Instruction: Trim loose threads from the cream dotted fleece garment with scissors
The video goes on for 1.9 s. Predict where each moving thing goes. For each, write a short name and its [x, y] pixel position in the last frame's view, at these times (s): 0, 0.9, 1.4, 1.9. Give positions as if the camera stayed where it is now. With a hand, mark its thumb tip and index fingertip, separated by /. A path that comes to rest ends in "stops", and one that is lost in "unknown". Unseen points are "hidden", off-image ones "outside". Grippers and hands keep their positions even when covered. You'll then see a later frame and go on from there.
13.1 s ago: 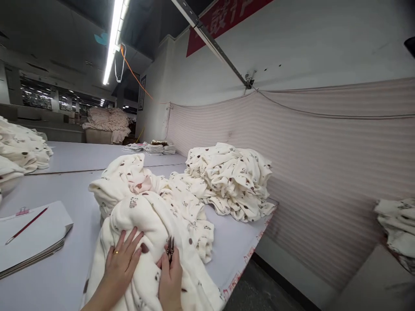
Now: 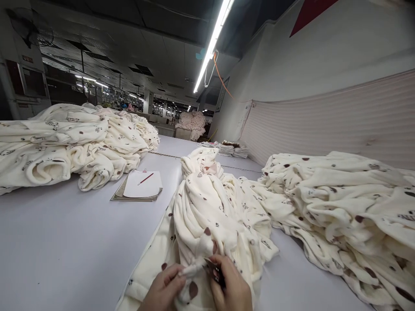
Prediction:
small black thread scissors: [216, 271] [227, 286] [218, 273] [196, 295]
left hand: [186, 276]/[189, 274] [200, 257]/[209, 267] [203, 253]/[216, 258] [193, 245]/[202, 263]
right hand: [216, 278]/[208, 266] [215, 282]/[211, 277] [217, 272]/[213, 259] [188, 298]/[183, 297]

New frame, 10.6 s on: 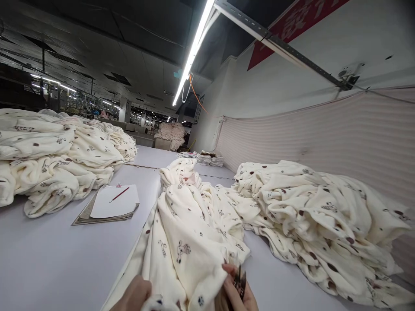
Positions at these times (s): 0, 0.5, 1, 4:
cream dotted fleece garment: [185, 251] [184, 250] [183, 254] [175, 250]
small black thread scissors: [240, 283] [189, 305] outside [195, 276]

